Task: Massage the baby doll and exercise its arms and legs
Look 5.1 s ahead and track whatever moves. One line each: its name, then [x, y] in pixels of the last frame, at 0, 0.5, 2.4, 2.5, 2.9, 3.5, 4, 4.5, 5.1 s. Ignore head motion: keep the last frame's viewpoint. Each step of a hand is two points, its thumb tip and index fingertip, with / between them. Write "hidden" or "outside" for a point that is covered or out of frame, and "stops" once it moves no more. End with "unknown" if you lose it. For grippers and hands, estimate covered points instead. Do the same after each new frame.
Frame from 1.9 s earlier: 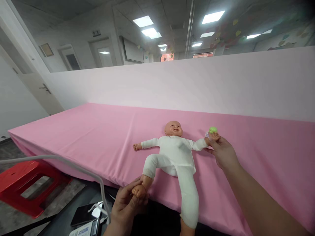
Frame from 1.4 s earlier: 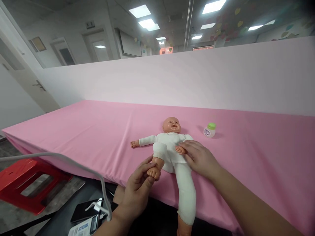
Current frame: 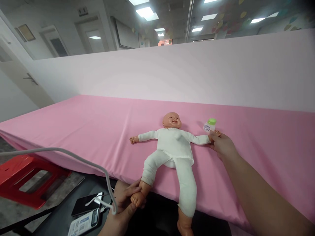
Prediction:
left hand: [137, 203]/[138, 190] [146, 175]/[147, 164] [141, 194]/[143, 182] [142, 192]/[143, 178] [154, 173]/[156, 161] [143, 190]/[144, 176] [137, 202]/[139, 190] [146, 189]/[147, 177] [157, 165]/[159, 155]
right hand: [210, 131]/[210, 134] [192, 139]/[192, 131] unknown

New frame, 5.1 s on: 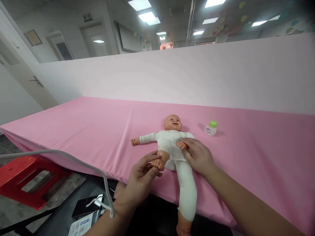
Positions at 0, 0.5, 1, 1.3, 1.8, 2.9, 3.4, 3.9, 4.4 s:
left hand: [158, 167]/[159, 157] [140, 200]/[143, 188] [145, 217]/[150, 202] [141, 221]/[147, 205] [140, 162]/[145, 158] [139, 139]/[136, 139] [138, 136]/[137, 135] [145, 131]/[144, 126] [170, 142]/[174, 140]
right hand: [185, 147]/[180, 141] [210, 135]/[214, 134] unknown

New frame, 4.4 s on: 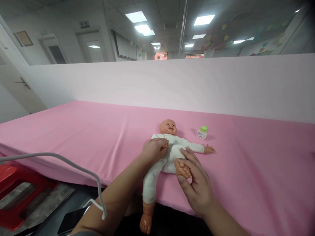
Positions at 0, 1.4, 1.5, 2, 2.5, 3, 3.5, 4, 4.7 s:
left hand: [166, 146]/[169, 144] [139, 131]/[138, 131] [144, 133]/[143, 131] [161, 147]/[164, 143] [156, 140]/[155, 136] [134, 135]/[134, 135] [133, 135]/[133, 135] [164, 145]/[165, 137] [144, 133]/[144, 131]
right hand: [178, 175]/[178, 160] [190, 230]/[185, 203] [190, 224]/[185, 196] [179, 180]/[176, 164] [192, 196]/[187, 175] [187, 230]/[183, 202] [186, 227]/[183, 198] [187, 181]/[184, 164] [197, 186]/[193, 166]

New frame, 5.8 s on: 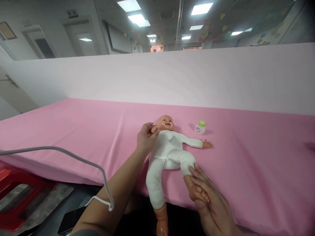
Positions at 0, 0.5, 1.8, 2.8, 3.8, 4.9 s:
left hand: [157, 131]/[154, 125] [165, 144]/[172, 142] [140, 127]/[138, 125] [158, 137]/[159, 131] [136, 127]/[138, 128] [150, 132]/[150, 128]
right hand: [197, 202]/[191, 179] [184, 175]/[181, 158] [191, 219]/[185, 191] [190, 191]/[184, 170] [187, 224]/[182, 197] [191, 199]/[186, 177]

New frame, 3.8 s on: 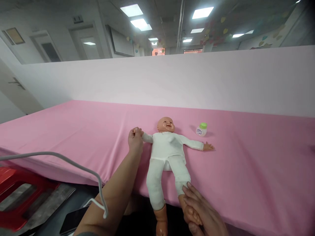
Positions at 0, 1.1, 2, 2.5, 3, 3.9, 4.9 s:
left hand: [138, 129]/[140, 129] [151, 133]/[151, 129] [140, 130]/[141, 130] [164, 145]/[165, 137] [161, 142]/[162, 136] [132, 135]/[132, 132] [180, 145]/[172, 132]
right hand: [188, 225]/[183, 199] [192, 200]/[186, 178] [193, 220]/[188, 194] [185, 176]/[182, 161] [187, 184]/[184, 166] [188, 224]/[182, 208] [190, 150]/[187, 146]

